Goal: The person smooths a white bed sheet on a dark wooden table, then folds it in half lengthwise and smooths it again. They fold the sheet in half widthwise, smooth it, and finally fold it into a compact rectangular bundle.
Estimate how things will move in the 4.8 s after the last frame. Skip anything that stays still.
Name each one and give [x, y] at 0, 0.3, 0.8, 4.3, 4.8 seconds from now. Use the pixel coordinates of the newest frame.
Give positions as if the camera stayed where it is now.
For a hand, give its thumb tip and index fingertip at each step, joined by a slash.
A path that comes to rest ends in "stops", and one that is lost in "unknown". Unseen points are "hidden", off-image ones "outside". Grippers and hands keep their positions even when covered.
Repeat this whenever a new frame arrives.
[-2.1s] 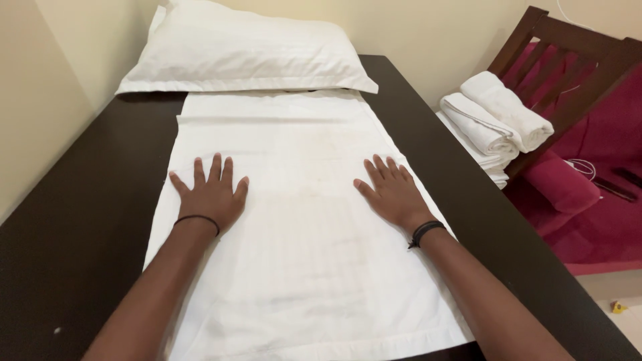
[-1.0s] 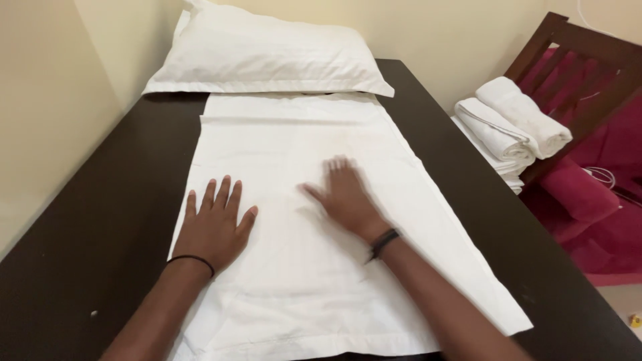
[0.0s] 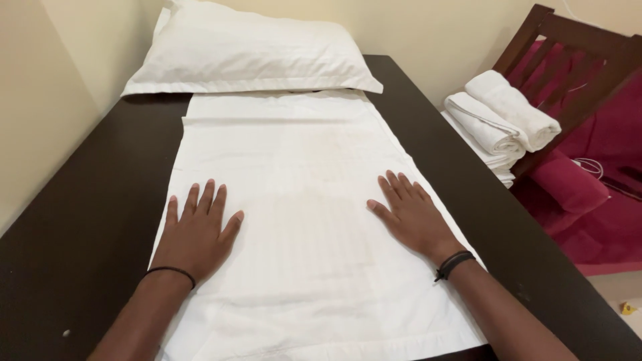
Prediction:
white bed sheet: [299, 221] [299, 221] [299, 221] [331, 179] [326, 181]
left hand: [237, 219]/[220, 186] [324, 252]/[310, 209] [247, 271]/[237, 226] [235, 126]/[219, 148] [278, 162]/[265, 136]

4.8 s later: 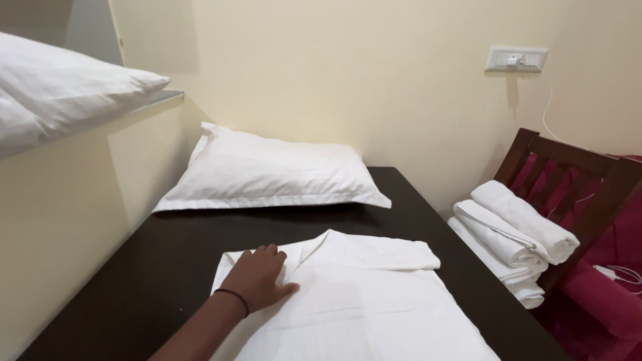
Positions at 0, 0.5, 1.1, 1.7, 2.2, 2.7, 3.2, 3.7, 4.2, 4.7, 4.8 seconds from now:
white bed sheet: [343, 306] [329, 311] [328, 300] [317, 296] [315, 299] [313, 291] stops
left hand: [295, 287]/[283, 260] [231, 223]/[233, 220] [284, 268]/[265, 249] [265, 252]/[245, 234] [268, 246]/[249, 229] [284, 242]/[272, 222] [312, 240]/[300, 225] [257, 240]/[240, 226] stops

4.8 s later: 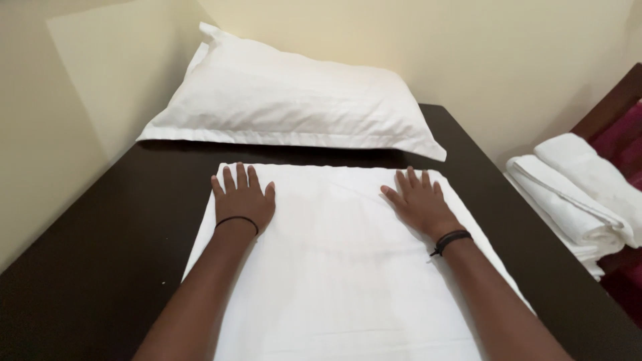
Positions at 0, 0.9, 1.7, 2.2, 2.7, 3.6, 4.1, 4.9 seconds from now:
right hand: [382, 192]/[397, 171] [374, 188]/[385, 168] [392, 185]/[405, 167] [393, 185]/[406, 167] [392, 184]/[405, 166] [392, 185]/[405, 167] [391, 184]/[405, 166] [305, 210]/[313, 180]

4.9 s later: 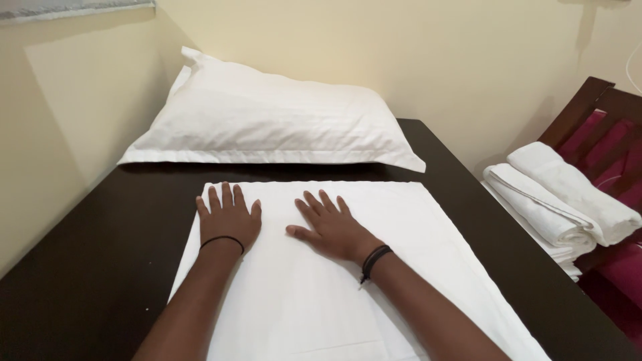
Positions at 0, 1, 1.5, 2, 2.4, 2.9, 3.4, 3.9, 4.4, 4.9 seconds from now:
left hand: [257, 203]/[234, 183] [359, 206]/[343, 178] [300, 210]/[279, 187] [263, 197]/[242, 176] [263, 197]/[242, 176] [263, 196]/[243, 175] [263, 194]/[242, 173] [380, 218]/[370, 192] [268, 216]/[249, 194] [257, 217]/[237, 195]
right hand: [293, 229]/[301, 198] [383, 205]/[392, 184] [383, 205]/[391, 185] [379, 196]/[388, 178] [369, 195]/[386, 174] [268, 227]/[285, 198] [377, 211]/[389, 190] [380, 214]/[387, 191] [381, 210]/[388, 191] [345, 216]/[355, 200]

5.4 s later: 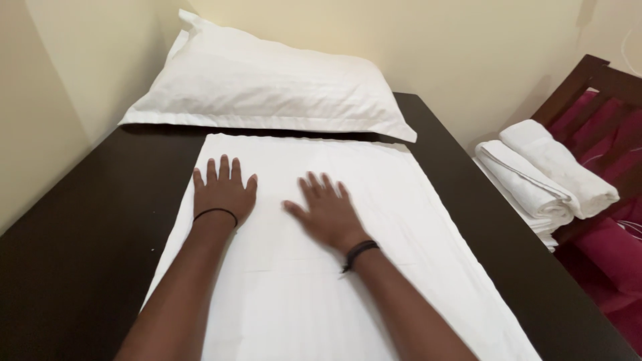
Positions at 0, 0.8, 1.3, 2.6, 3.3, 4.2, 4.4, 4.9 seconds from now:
left hand: [254, 178]/[235, 156] [254, 172]/[235, 152] [351, 191]/[342, 167] [244, 204]/[227, 176] [242, 199]/[224, 174] [337, 239]/[317, 208] [260, 237]/[237, 206] [235, 242]/[211, 211]
right hand: [286, 205]/[303, 177] [377, 191]/[387, 170] [372, 191]/[384, 169] [225, 227]/[251, 197] [399, 225]/[409, 199] [400, 228]/[411, 202] [400, 227]/[411, 201] [321, 241]/[342, 209]

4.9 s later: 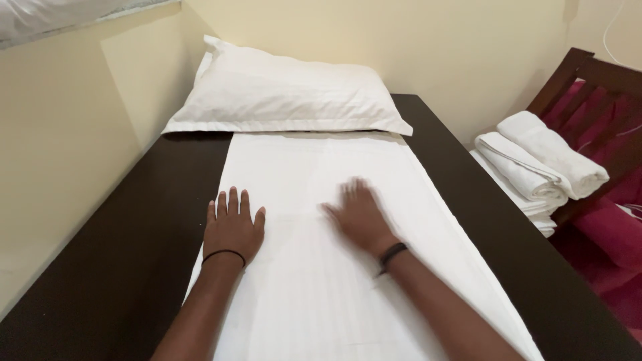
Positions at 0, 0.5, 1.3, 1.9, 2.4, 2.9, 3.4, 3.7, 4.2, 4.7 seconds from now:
white bed sheet: [336, 246] [336, 246] [336, 246] [336, 246] [336, 246] [336, 246] [336, 246] [336, 246] [331, 276] [331, 273]
left hand: [262, 212]/[242, 190] [260, 213]/[241, 191] [364, 228]/[353, 201] [264, 244]/[248, 218] [256, 248]/[238, 222] [252, 250]/[236, 223] [254, 255]/[238, 230] [287, 338]/[270, 334] outside outside
right hand: [328, 209]/[345, 185] [297, 237]/[314, 205] [400, 230]/[409, 206] [403, 229]/[409, 206] [323, 245]/[315, 226] [299, 283]/[319, 241] [423, 289]/[431, 254] outside/[486, 344] [489, 359]/[496, 356] [511, 338]/[514, 332]

